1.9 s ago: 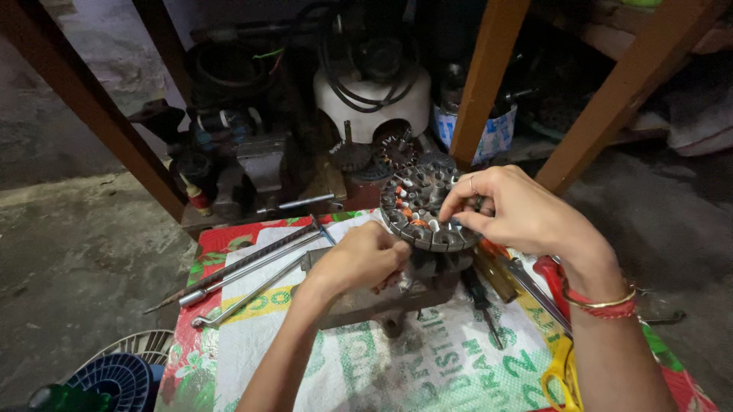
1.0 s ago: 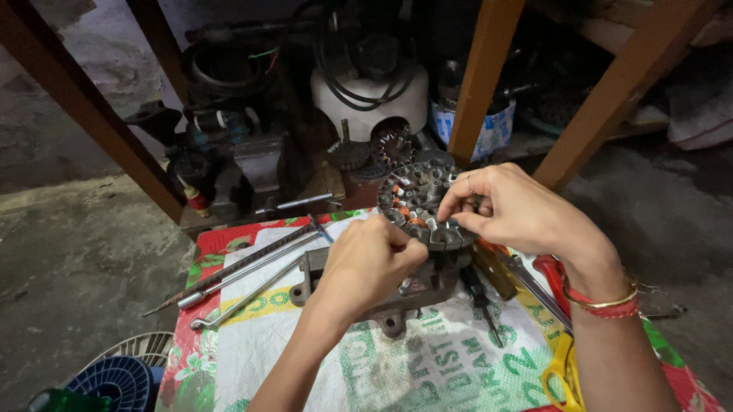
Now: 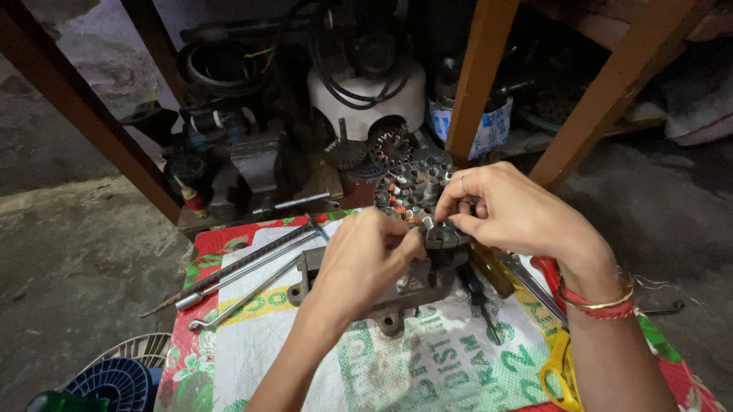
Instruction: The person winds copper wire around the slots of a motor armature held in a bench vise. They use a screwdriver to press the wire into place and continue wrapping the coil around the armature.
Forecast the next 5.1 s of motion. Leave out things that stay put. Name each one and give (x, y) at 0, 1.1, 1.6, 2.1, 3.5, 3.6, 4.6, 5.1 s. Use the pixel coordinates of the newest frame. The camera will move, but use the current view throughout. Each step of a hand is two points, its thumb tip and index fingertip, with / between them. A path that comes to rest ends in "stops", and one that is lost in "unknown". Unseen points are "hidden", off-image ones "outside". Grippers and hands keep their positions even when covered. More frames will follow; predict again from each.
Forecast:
thin copper wire: (421, 227) (368, 200) (350, 186) (356, 200) (362, 200) (361, 199) (430, 195) (449, 223)
left hand: (415, 238)/(412, 248) (416, 236)/(405, 238) (417, 230)/(411, 232) (400, 251)/(415, 231) (413, 236)/(423, 213) (411, 231)/(427, 205) (433, 221)/(424, 201) (466, 266)/(471, 258)
right hand: (453, 217)/(440, 216) (451, 226)/(438, 215) (442, 245)/(437, 215) (435, 245)/(437, 217) (429, 247)/(431, 207) (434, 240)/(434, 208) (443, 197)/(441, 185) (463, 216)/(448, 210)

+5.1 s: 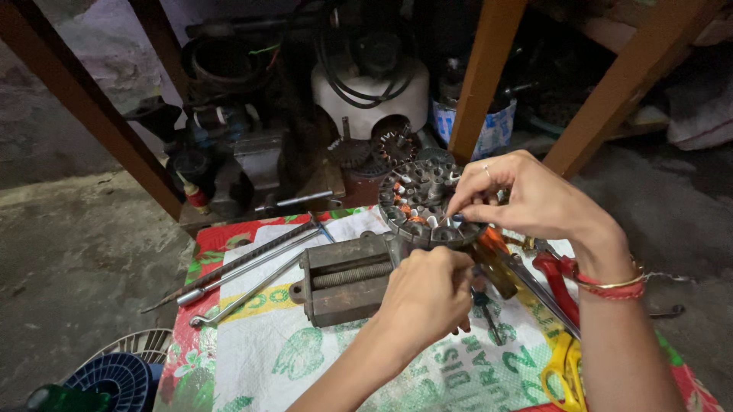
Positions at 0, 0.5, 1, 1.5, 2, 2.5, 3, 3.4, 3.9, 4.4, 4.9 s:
thin copper wire: (451, 223) (469, 243) (463, 245) (458, 245) (469, 250) (457, 257) (415, 278) (404, 271) (445, 237) (408, 246) (420, 249)
left hand: (468, 267)/(473, 259) (476, 253)/(490, 280) (471, 256)/(483, 277) (462, 257)/(477, 274) (478, 254)/(483, 283) (469, 277)/(468, 261) (468, 252)/(487, 275) (463, 251)/(481, 275) (448, 254)/(447, 276) (395, 248)/(387, 272) (412, 258)/(389, 274)
right hand: (465, 217)/(451, 211) (477, 217)/(449, 217) (473, 229)/(447, 217) (463, 224)/(442, 213) (458, 225)/(445, 217) (459, 227)/(442, 215) (461, 222)/(440, 212) (463, 223)/(444, 218) (461, 217)/(441, 212) (465, 220)/(443, 216) (463, 224)/(437, 218)

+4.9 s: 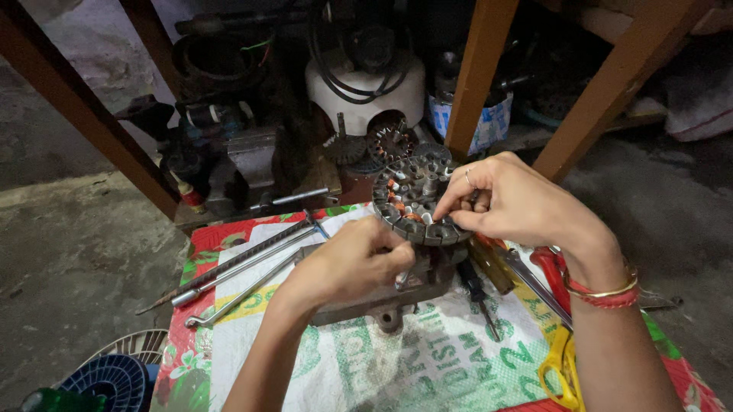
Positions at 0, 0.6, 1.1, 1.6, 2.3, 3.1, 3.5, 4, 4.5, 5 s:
thin copper wire: (417, 245) (425, 214) (430, 206) (430, 197) (440, 228) (469, 231) (461, 237) (454, 241) stops
left hand: (409, 255)/(386, 271) (425, 210)/(414, 241) (416, 199)/(427, 217) (424, 206)/(425, 206) (456, 256)/(468, 280) (488, 242)/(503, 245) (469, 246)/(494, 251) (459, 247)/(471, 264) (460, 245)/(470, 261) (461, 252)/(466, 254)
right hand: (460, 219)/(434, 214) (456, 217)/(437, 210) (450, 211)/(432, 197) (433, 206)/(423, 192) (450, 218)/(435, 213) (456, 217)/(442, 211) (455, 217)/(442, 212) (458, 219)/(442, 214) (457, 220)/(439, 212) (459, 221)/(446, 210)

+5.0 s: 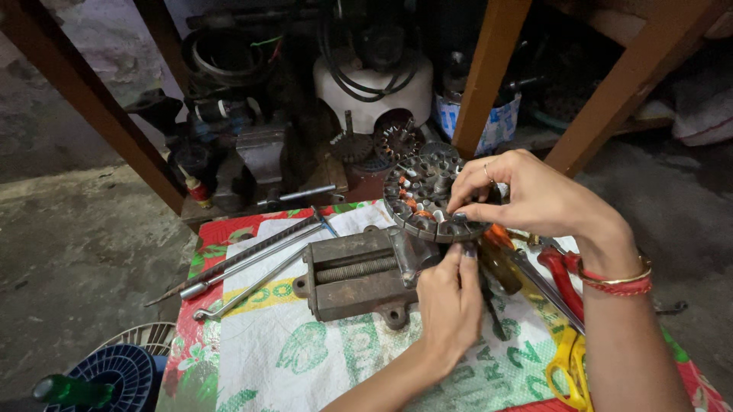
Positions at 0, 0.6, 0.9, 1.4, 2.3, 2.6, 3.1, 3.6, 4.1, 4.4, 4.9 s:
thin copper wire: (460, 245) (370, 256) (423, 244) (425, 247) (427, 209) (421, 216) (418, 205) (437, 195) (447, 186) (453, 193) (465, 206)
left hand: (467, 252)/(471, 254) (451, 260)/(439, 275) (412, 246)/(413, 254) (413, 250)/(420, 277) (424, 218)/(428, 228) (424, 230)/(421, 224) (306, 253)/(296, 271) (435, 210)/(447, 222) (406, 214)/(419, 236) (557, 299)/(575, 320) (485, 235)/(513, 247)
right hand: (466, 220)/(452, 210) (467, 218)/(452, 210) (465, 218)/(452, 210) (463, 220)/(450, 212) (440, 229)/(422, 202) (434, 219)/(425, 206) (428, 203)/(420, 195) (446, 194)/(441, 193) (466, 183)/(458, 176) (464, 193)/(455, 183) (478, 201)/(463, 197)

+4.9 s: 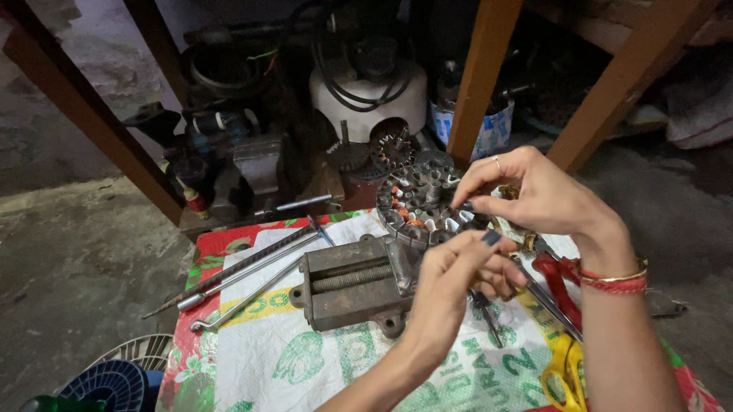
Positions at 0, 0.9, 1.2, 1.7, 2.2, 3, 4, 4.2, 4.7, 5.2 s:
thin copper wire: (460, 213) (450, 227) (451, 230) (457, 233) (455, 236) (451, 236) (443, 232) (440, 232) (434, 234) (436, 236)
left hand: (481, 242)/(508, 253) (488, 302)/(494, 303) (491, 303)/(493, 299) (478, 258)/(487, 256) (472, 261)/(474, 262) (464, 261)/(465, 265) (451, 262)/(451, 263) (438, 254)/(439, 256) (419, 254)/(421, 258) (432, 264)/(430, 259)
right hand: (473, 208)/(459, 204) (463, 225)/(447, 212) (452, 231)/(445, 218) (451, 226)/(452, 220) (450, 229)/(451, 222) (457, 223)/(452, 220) (457, 218)/(454, 218) (454, 218)/(452, 220) (459, 220)/(452, 219) (454, 222)/(445, 218)

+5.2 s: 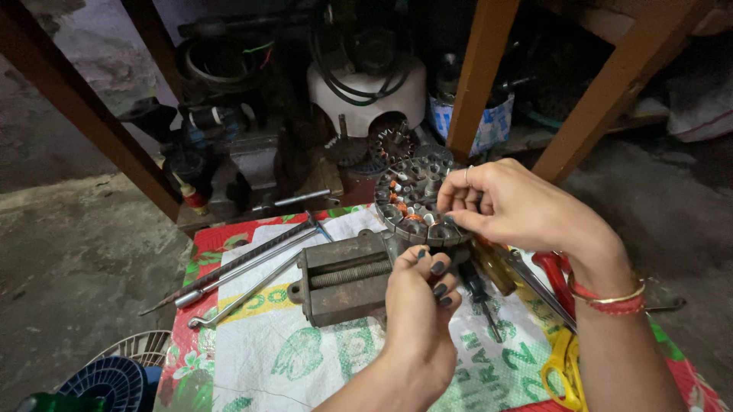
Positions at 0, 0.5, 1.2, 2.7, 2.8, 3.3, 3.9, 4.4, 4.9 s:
thin copper wire: (435, 231) (435, 247) (433, 220) (462, 257) (462, 259) (438, 216) (462, 196) (466, 251) (471, 269)
left hand: (432, 259)/(430, 254) (450, 269)/(436, 249) (439, 221)/(473, 237) (424, 251)/(425, 211) (427, 253)/(424, 206) (424, 252)/(425, 210) (426, 256)/(446, 199) (427, 255)/(449, 213) (425, 259)/(453, 219)
right hand: (453, 216)/(444, 213) (436, 249)/(441, 238) (444, 221)/(455, 253) (448, 205)/(447, 213) (446, 205)/(447, 216) (448, 222)/(442, 220) (471, 192)/(473, 184) (486, 194)/(490, 191) (492, 235)/(474, 236)

